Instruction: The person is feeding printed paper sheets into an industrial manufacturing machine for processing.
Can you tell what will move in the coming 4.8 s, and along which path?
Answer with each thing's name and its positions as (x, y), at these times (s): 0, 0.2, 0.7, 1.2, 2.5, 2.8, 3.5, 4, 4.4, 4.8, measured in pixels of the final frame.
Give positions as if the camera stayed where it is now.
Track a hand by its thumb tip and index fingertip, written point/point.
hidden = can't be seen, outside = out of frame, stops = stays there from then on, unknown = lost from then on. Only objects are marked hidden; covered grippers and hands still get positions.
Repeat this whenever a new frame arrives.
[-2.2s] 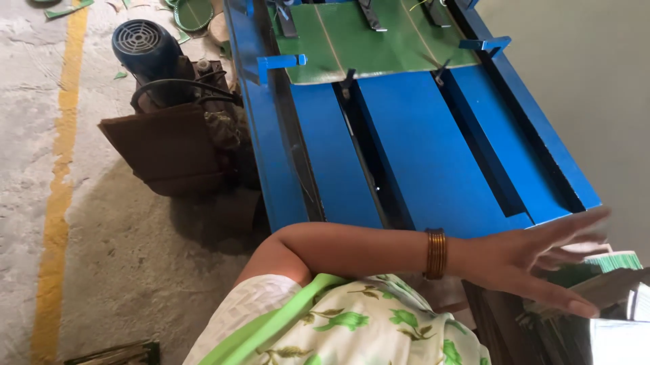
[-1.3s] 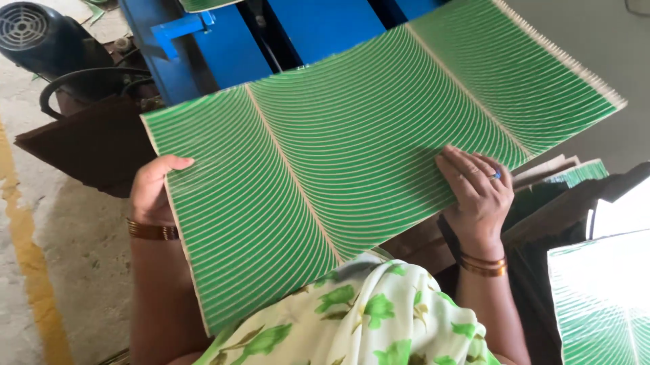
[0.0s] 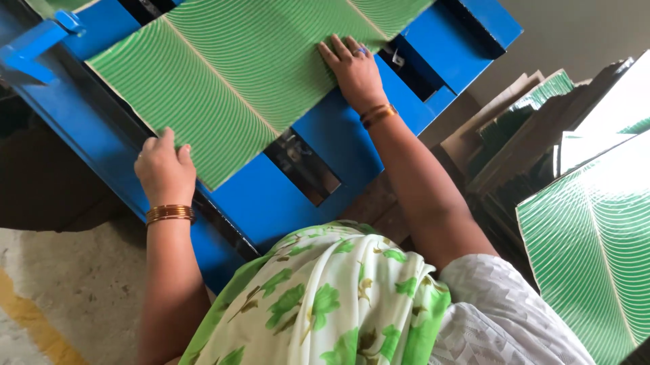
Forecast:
green leaf-print paper sheet: (274, 56) (288, 72) (293, 54) (269, 22) (269, 22) (269, 22) (269, 22) hidden hidden hidden
green leaf-print paper sheet: (594, 243) (594, 243) (594, 243) (638, 167) (318, 138) (325, 139) (322, 116) (348, 112) (316, 65) (283, 51)
left hand: (188, 147)/(168, 130) (202, 160)/(188, 157) (205, 144)/(186, 118) (370, 168)/(365, 118) (160, 155)/(174, 146) (167, 156)/(189, 146) (141, 195)/(144, 152) (170, 193)/(161, 148) (146, 160)/(128, 127) (168, 120)/(155, 96)
right hand: (339, 64)/(322, 43) (356, 92)/(342, 70) (485, 203)/(562, 126) (478, 152)/(497, 117) (441, 112)/(444, 98) (457, 104)/(468, 91) (452, 118)/(442, 107) (463, 114)/(448, 100) (424, 51)/(402, 37) (379, 30)/(361, 21)

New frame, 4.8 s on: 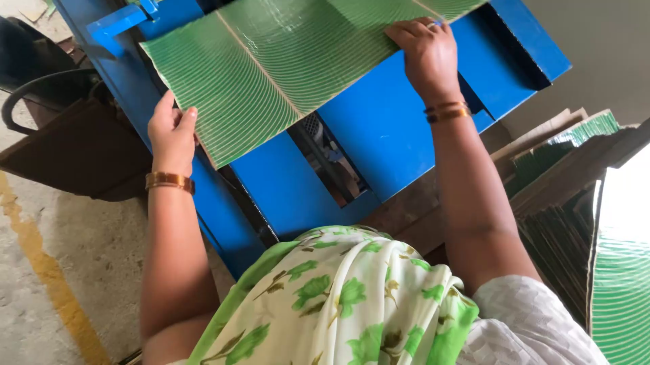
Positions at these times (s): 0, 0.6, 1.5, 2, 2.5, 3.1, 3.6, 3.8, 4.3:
green leaf-print paper sheet: (310, 51) (320, 78) (359, 61) outside outside outside outside outside hidden
green leaf-print paper sheet: (624, 264) (624, 264) outside outside (312, 70) (332, 110) (354, 85) (362, 98) (369, 90)
left hand: (195, 109)/(185, 85) (213, 138)/(201, 121) (268, 135)/(259, 111) (354, 164)/(351, 113) (201, 114)/(190, 85) (216, 141)/(229, 136) (216, 157)/(199, 112) (211, 166)/(203, 126) (211, 173)/(198, 133)
right hand: (407, 39)/(390, 30) (402, 94)/(394, 86) outside outside (452, 149)/(448, 127) (436, 116)/(440, 96) (479, 126)/(459, 110) (488, 132)/(465, 116) (468, 129)/(452, 117)

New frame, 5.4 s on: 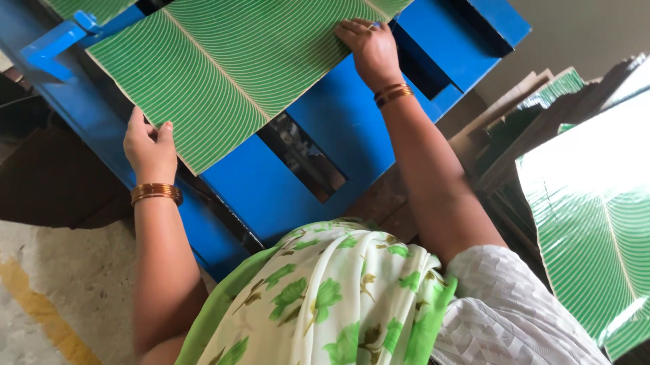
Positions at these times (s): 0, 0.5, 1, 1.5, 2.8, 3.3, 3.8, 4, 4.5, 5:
green leaf-print paper sheet: (264, 51) (287, 73) (326, 62) (104, 18) (104, 18) (104, 18) hidden hidden hidden hidden
green leaf-print paper sheet: (594, 213) (594, 213) outside (521, 113) (280, 183) (290, 170) (334, 146) (336, 149) (306, 108) (287, 68)
left hand: (170, 125)/(155, 107) (196, 150)/(171, 129) (227, 144)/(199, 125) (367, 168)/(367, 137) (157, 164)/(182, 155) (199, 197)/(215, 179) (200, 187)/(208, 163) (195, 211)/(192, 157) (158, 183)/(139, 144) (176, 132)/(163, 109)
right hand: (354, 42)/(338, 31) (382, 95)/(371, 80) (546, 194)/(600, 164) (389, 186)/(385, 140) (485, 109)/(470, 98) (455, 113)/(470, 93) (470, 126)/(452, 105) (470, 132)/(448, 110) (422, 86)/(394, 64) (368, 48)/(344, 38)

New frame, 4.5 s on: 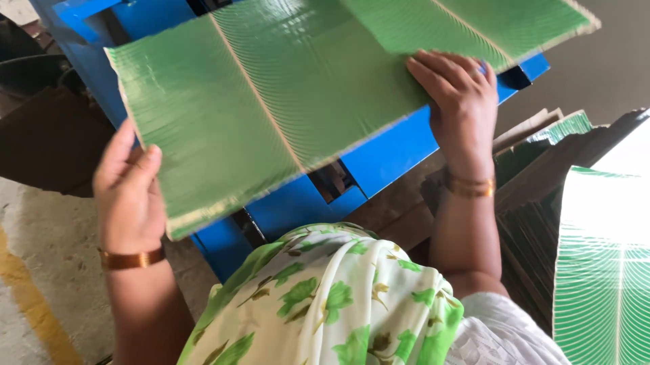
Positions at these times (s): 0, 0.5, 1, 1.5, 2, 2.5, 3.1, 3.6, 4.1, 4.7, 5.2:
green leaf-print paper sheet: (340, 76) (308, 50) (314, 64) (343, 57) (452, 57) (452, 57) (452, 57) (452, 57) hidden hidden hidden
green leaf-print paper sheet: (604, 264) (604, 264) (604, 264) outside outside (265, 57) (335, 109) (409, 76) (385, 86) (374, 88) (352, 74)
left hand: (157, 153)/(143, 110) (179, 107)/(169, 82) (200, 126)/(175, 103) (214, 133)/(192, 118) (326, 164)/(323, 120) (137, 95)/(141, 70) (133, 136)/(147, 135) (196, 156)/(200, 116) (201, 164)/(201, 121) (199, 160)/(198, 130) (181, 149)/(168, 115)
right hand: (438, 90)/(414, 63) (385, 49)/(363, 36) (378, 87)/(365, 67) (545, 178)/(629, 159) (505, 156)/(532, 128) (401, 164)/(384, 132) (434, 90)/(440, 87) (467, 123)/(457, 106) (456, 125)/(440, 115) (458, 131)/(441, 112) (430, 97)/(415, 85)

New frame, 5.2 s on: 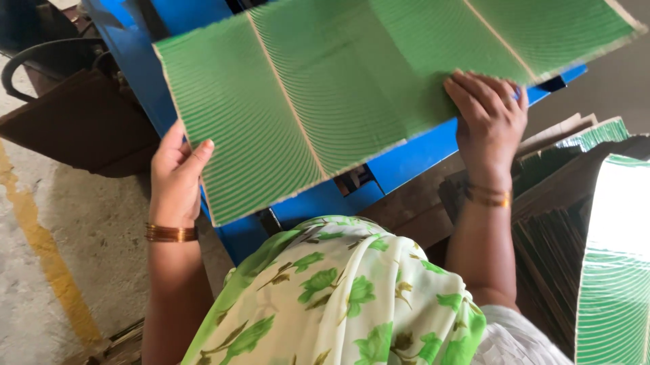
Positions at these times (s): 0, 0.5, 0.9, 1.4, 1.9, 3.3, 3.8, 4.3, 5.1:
green leaf-print paper sheet: (381, 71) (309, 45) (319, 54) (311, 31) (293, 12) (293, 12) (293, 12) (293, 12) hidden
green leaf-print paper sheet: (616, 259) (616, 259) (616, 259) outside outside (388, 109) (363, 130) (350, 116) (392, 102)
left hand: (209, 141)/(198, 107) (202, 98)/(181, 69) (223, 108)/(201, 86) (224, 118)/(206, 103) (314, 140)/(313, 113) (164, 131)/(185, 130) (194, 144)/(211, 139) (189, 185)/(207, 163) (218, 166)/(199, 121)
right hand: (463, 98)/(448, 86) (411, 38)/(397, 26) (410, 77)/(401, 60) (583, 169)/outside (580, 150)/(626, 137) (488, 135)/(500, 110) unknown

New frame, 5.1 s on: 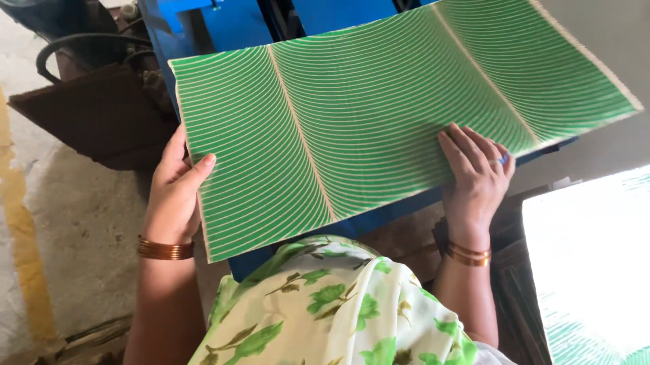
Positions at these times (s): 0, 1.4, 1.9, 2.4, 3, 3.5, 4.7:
green leaf-print paper sheet: (386, 117) (387, 93) (377, 92) (362, 85) (334, 48) (302, 5) hidden
green leaf-print paper sheet: (594, 269) hidden hidden hidden (269, 124) (260, 160) (356, 120)
left hand: (212, 158)/(201, 114) (270, 138)/(252, 117) (290, 130)/(276, 101) (301, 135)/(293, 104) (154, 114)/(198, 97) (132, 135)/(157, 124) (276, 187)/(282, 183)
right hand: (455, 162)/(443, 132) (411, 171)/(415, 145) unknown

